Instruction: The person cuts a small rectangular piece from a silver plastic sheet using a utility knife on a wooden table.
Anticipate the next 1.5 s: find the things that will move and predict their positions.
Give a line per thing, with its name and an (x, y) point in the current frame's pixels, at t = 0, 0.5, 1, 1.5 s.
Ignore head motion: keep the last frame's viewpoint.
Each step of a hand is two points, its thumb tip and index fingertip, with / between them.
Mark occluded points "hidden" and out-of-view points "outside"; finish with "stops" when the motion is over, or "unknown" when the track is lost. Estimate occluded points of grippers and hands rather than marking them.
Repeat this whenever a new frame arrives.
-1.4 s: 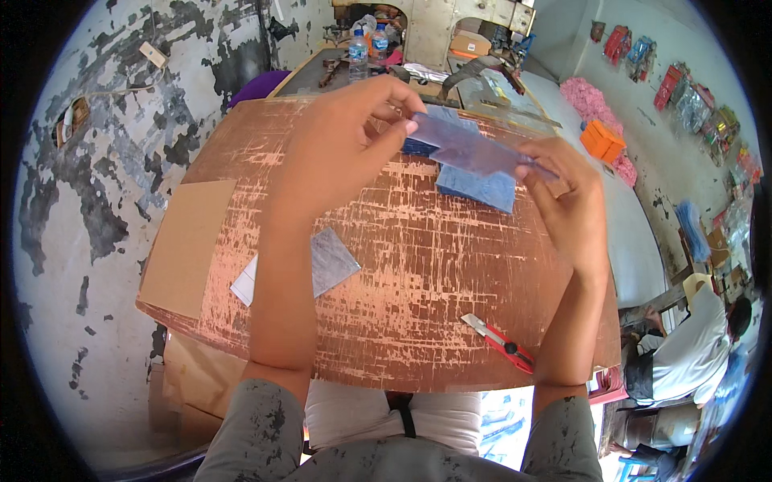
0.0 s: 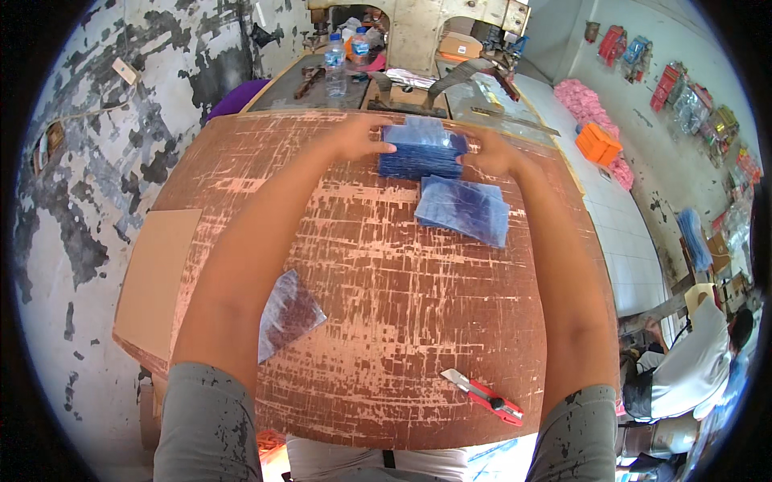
left hand: (392, 150)/(391, 119) (393, 141)/(380, 116) (393, 93)/(399, 127) (379, 94)/(391, 131)
right hand: (461, 161)/(451, 129) (457, 148)/(457, 130) (469, 113)/(442, 137) (466, 117)/(446, 137)

